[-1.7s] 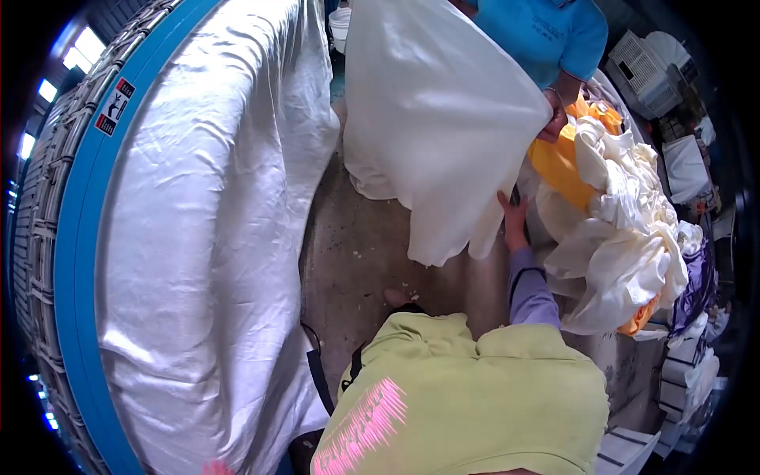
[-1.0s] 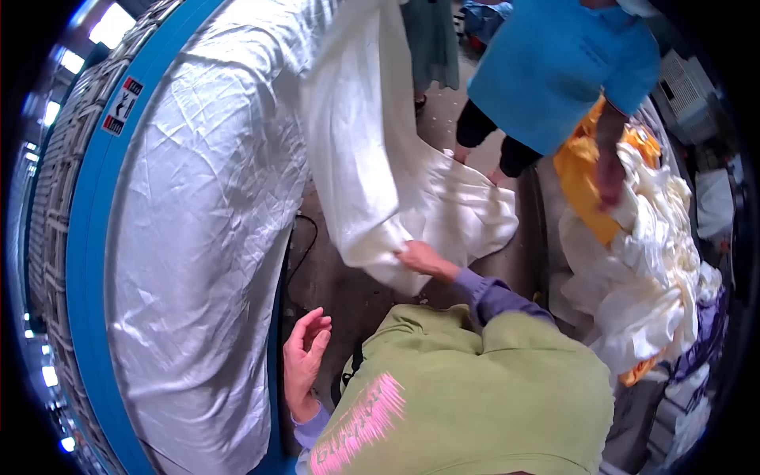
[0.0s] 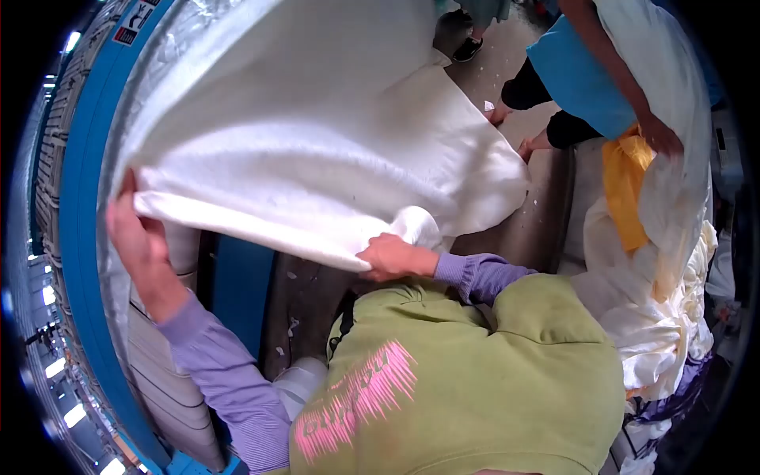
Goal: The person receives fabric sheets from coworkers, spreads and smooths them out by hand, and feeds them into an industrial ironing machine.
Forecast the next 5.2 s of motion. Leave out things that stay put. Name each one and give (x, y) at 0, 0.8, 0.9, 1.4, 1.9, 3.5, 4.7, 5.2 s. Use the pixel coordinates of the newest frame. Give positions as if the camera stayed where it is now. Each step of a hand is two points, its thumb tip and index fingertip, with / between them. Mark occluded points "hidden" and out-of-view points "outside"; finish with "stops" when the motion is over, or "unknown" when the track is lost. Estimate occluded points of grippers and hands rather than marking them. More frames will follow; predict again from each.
white fabric sheet: (338, 148) (302, 213) (277, 230) (157, 330) (154, 254) hidden (195, 148) (195, 148)
white fabric sheet: (671, 131) (671, 131) (671, 131) (671, 131) (671, 131) (671, 131) (389, 95) (355, 53)
left hand: (132, 177)/(138, 164) (209, 291)/(214, 277) (209, 294)/(213, 279) (218, 377)/(220, 356) (199, 349)/(199, 336) unknown
right hand: (364, 274)/(362, 261) (286, 358)/(290, 341) (270, 368)/(273, 352) (174, 434)/(176, 426) (105, 355)/(113, 332) unknown

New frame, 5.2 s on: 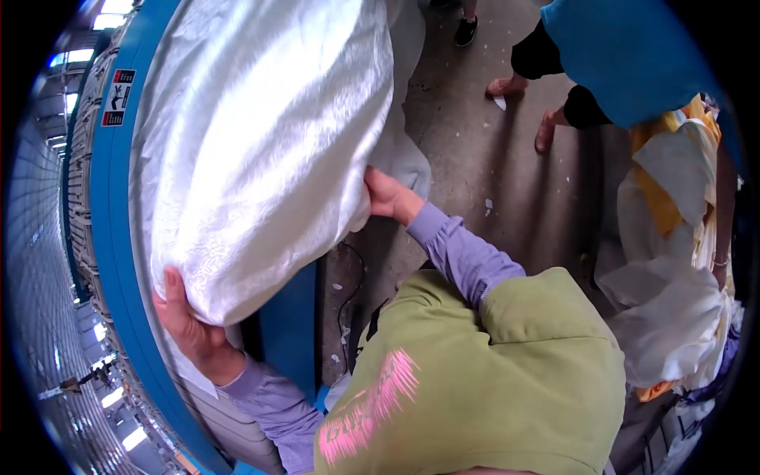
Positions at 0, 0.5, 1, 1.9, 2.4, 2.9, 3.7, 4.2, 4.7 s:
white fabric sheet: (279, 148) (383, 140) (350, 154) (221, 301) (218, 259) (230, 223) (234, 181) (239, 151) (226, 161)
left hand: (168, 269)/(174, 245) (358, 225)/(332, 212) (189, 203)/(198, 168) (230, 423)/(225, 419) (178, 388)/(176, 385) (274, 351)/(273, 343) unknown
right hand: (355, 162)/(336, 168) (338, 264)/(344, 261) (381, 260)/(382, 260) (223, 421)/(216, 414) (207, 357)/(187, 336) (175, 343)/(160, 330) unknown

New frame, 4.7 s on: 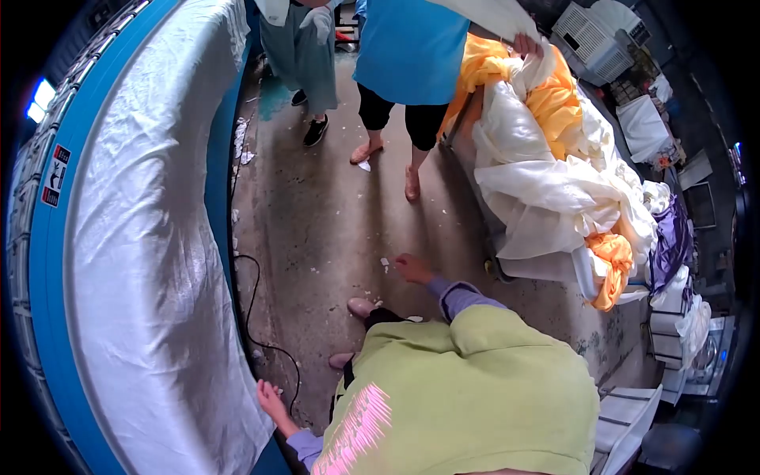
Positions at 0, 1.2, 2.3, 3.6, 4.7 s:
white fabric sheet: (154, 249) (101, 179) hidden hidden hidden
cream fabric sheet: (499, 18) (317, 205) (255, 239) (207, 224) (305, 223)
left hand: (267, 384)/(262, 380) (239, 292)/(259, 277) (92, 305)/(101, 288) (51, 346)/(55, 326) (245, 302)/(261, 289)
right hand: (396, 263)/(396, 260) (313, 326)/(298, 332) (319, 197)/(308, 180) (129, 320)/(123, 317) (317, 336)/(314, 340)

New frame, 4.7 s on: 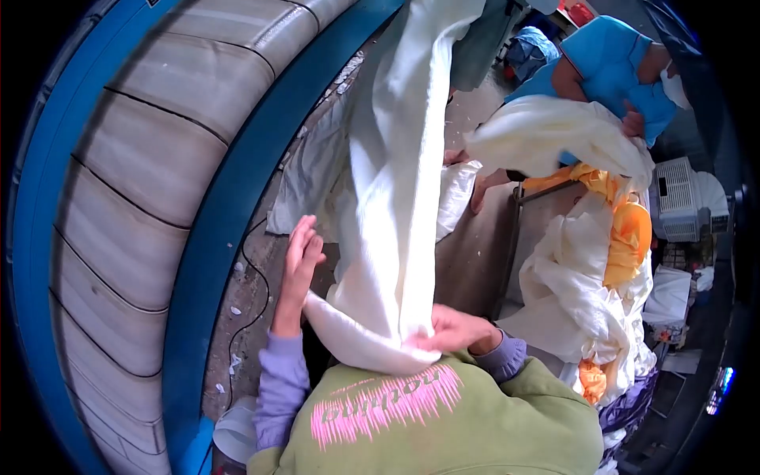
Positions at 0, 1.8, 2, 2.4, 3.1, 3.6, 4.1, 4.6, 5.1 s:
cream fabric sheet: (392, 196) hidden (180, 286) (176, 293) (190, 315) (192, 291) (176, 315) (152, 316) (155, 284)

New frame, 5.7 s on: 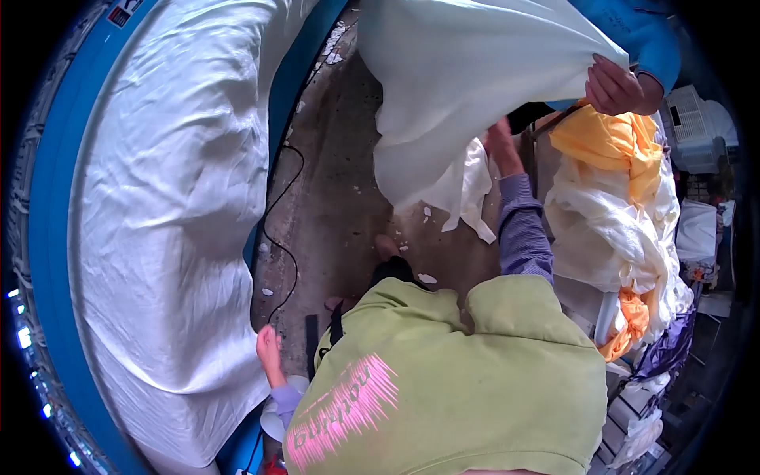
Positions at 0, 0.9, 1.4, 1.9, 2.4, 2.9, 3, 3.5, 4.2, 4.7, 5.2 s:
cream fabric sheet: (172, 226) (118, 157) hidden hidden hidden hidden hidden hidden hidden hidden hidden
cream satin sheet: (463, 83) (364, 112) (350, 101) (312, 155) (322, 202) (247, 267) (252, 262) (312, 217) (210, 340) (159, 287) (174, 240)
left hand: (272, 330)/(271, 327) (168, 247)/(172, 238) (209, 199)/(219, 183) (279, 220)/(277, 190) (211, 299)/(217, 287) (186, 380)/(182, 359) (185, 371)/(185, 351) (269, 317)/(263, 303) (224, 429)/(218, 407) (198, 412)/(198, 401) (219, 357)/(223, 350)
right hand: (475, 121)/(476, 109) (357, 190)/(356, 193) (345, 159)/(313, 158) (313, 193)/(293, 194) (350, 147)/(361, 166) (262, 318)/(249, 297) (267, 333)/(249, 313) (262, 384)/(266, 372) (205, 467)/(211, 466) (146, 434)/(122, 408) (130, 392)/(109, 371)

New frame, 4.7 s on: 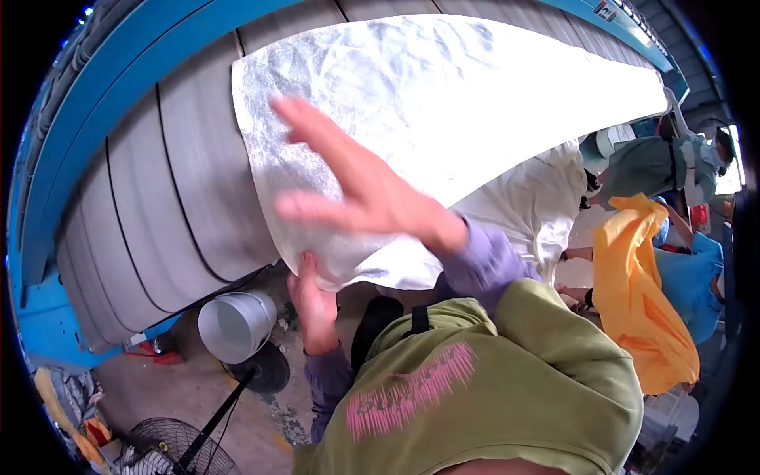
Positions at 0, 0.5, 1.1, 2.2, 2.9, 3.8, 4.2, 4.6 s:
cream satin sheet: (427, 125) (454, 121) (454, 167) (423, 132) stops
yellow fabric sheet: (639, 297) (639, 297) (639, 297) (639, 297) (677, 282) (572, 210) (533, 206) (558, 219)
left hand: (303, 258)/(307, 245) (352, 231)/(349, 228) (297, 272)/(294, 271) (182, 329)/(174, 324) (549, 269)/(539, 250) (614, 253)/(602, 244) (576, 236)/(557, 225) (592, 239)/(576, 229)
right hand: (287, 200)/(279, 110) (277, 122)/(288, 66) (522, 306)/(520, 297) (524, 308)/(522, 307) (626, 303)/(627, 308) (617, 247)/(605, 234) (598, 265)/(594, 266) (594, 246)/(577, 238)

